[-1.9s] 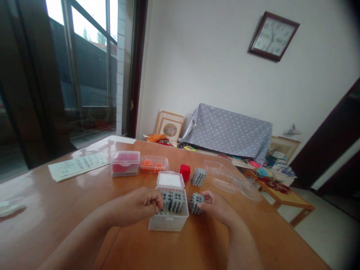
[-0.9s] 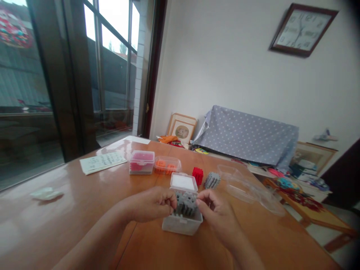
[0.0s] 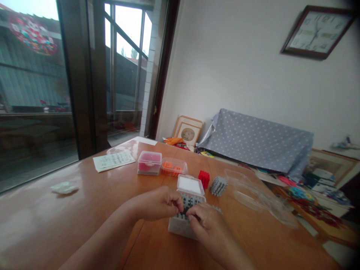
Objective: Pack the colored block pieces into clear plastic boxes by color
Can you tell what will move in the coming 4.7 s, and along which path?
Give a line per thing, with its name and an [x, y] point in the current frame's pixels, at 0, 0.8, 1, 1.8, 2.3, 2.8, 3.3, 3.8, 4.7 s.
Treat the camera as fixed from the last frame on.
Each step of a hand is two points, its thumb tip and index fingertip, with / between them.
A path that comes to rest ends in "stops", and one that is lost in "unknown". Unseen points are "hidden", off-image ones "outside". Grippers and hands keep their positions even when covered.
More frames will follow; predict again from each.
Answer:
gray waffle block piece: hidden hidden hidden [215, 213] [215, 212] [216, 211] [217, 211] [224, 202] [188, 207]
left hand: [171, 214]/[182, 217] [174, 217]/[182, 222] [173, 217]/[182, 222] [180, 217]/[182, 220] [180, 217]/[182, 220] [180, 217]/[182, 219] [180, 217]/[182, 220] [177, 217]/[182, 220] [181, 219]/[185, 222]
right hand: [192, 217]/[188, 221] [195, 221]/[188, 224] [196, 219]/[189, 222] [219, 219]/[218, 204] [219, 219]/[217, 211] unknown

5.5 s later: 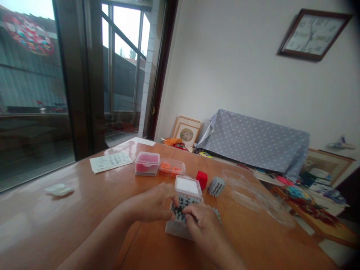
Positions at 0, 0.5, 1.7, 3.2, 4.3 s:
gray waffle block piece: hidden hidden [213, 212] [212, 213] [216, 205]
left hand: [173, 219]/[178, 209] [172, 207]/[177, 214] [173, 193]/[176, 194] [177, 194]/[178, 196] [176, 194]/[177, 195]
right hand: [189, 217]/[183, 218] [192, 215]/[186, 216] [214, 224]/[214, 204] [215, 214]/[218, 212] [227, 201]/[227, 207]

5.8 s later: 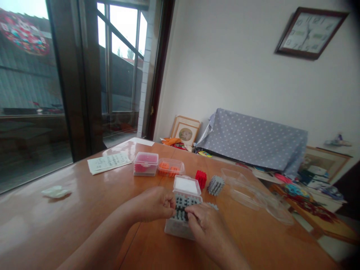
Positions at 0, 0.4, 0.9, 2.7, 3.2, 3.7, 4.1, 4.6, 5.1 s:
gray waffle block piece: hidden hidden hidden hidden [212, 213] [213, 216] [210, 204] [180, 204] [179, 210]
left hand: [172, 215]/[172, 217] [172, 215]/[173, 217] [171, 215]/[172, 216] [167, 171]/[165, 178] [165, 170]/[164, 177] [167, 171]/[165, 178] [176, 181]/[173, 189] [175, 186]/[173, 193] [173, 204]/[172, 210]
right hand: [192, 215]/[185, 216] [192, 222]/[189, 228] [193, 220]/[189, 224] unknown

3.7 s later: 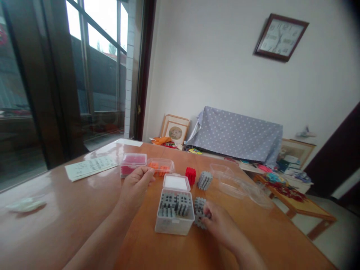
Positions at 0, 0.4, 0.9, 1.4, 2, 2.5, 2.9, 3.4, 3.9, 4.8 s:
gray waffle block piece: [201, 210] [198, 199] [168, 203] [167, 208] hidden hidden hidden hidden hidden hidden
gray waffle block piece: hidden [200, 207] [200, 207] [200, 207] [200, 207] [200, 207] [201, 206] [203, 205] [189, 205] [183, 213]
left hand: [153, 171]/[153, 178] [164, 180]/[161, 188] [163, 185]/[161, 192] [162, 203]/[160, 209] [163, 209]/[162, 212] [165, 209]/[164, 210] stops
right hand: [206, 219]/[206, 218] [206, 198]/[203, 200] [177, 202]/[174, 206] [174, 206]/[168, 209] [195, 196]/[190, 195] [208, 199]/[207, 193] unknown

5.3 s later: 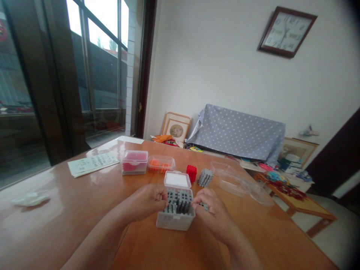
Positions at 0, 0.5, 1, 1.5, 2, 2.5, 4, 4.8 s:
gray waffle block piece: [201, 206] [201, 206] [203, 203] [206, 201] [187, 203] [184, 208] hidden hidden
gray waffle block piece: hidden hidden hidden hidden hidden [201, 210] hidden [201, 191]
left hand: [167, 205]/[164, 207] [169, 195]/[165, 200] [172, 194]/[169, 198] [172, 196]/[170, 199] [171, 195]/[172, 197] [173, 203]/[178, 204] [176, 210]/[182, 214] [175, 212]/[184, 215]
right hand: [197, 204]/[194, 209] [203, 205]/[205, 194] [204, 208]/[207, 202] [211, 198]/[212, 197] [195, 203]/[193, 202] [192, 210]/[190, 212] unknown

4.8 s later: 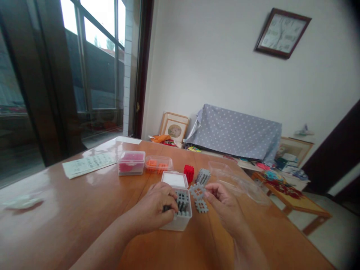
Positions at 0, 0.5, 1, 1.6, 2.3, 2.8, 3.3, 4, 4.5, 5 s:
gray waffle block piece: [197, 191] [182, 205] [180, 206] [178, 207] hidden hidden hidden hidden hidden hidden
gray waffle block piece: [201, 206] [201, 206] [201, 206] [201, 206] [201, 206] [201, 206] [202, 206] [197, 189] [181, 201] [179, 204]
left hand: [172, 212]/[180, 215] [171, 212]/[179, 216] [165, 204]/[170, 205] [164, 205]/[171, 207] [169, 211]/[178, 215] [168, 211]/[178, 216] [169, 211]/[178, 214] [168, 212]/[177, 212] [161, 202]/[172, 197] [160, 201]/[169, 202]
right hand: [206, 193]/[205, 192] [189, 206]/[187, 208] [190, 206]/[186, 209] [187, 209]/[183, 213] [198, 199]/[191, 199] [201, 210]/[201, 207] [201, 211]/[204, 208] [206, 189]/[204, 189] [191, 199]/[188, 201] [188, 204]/[185, 207]

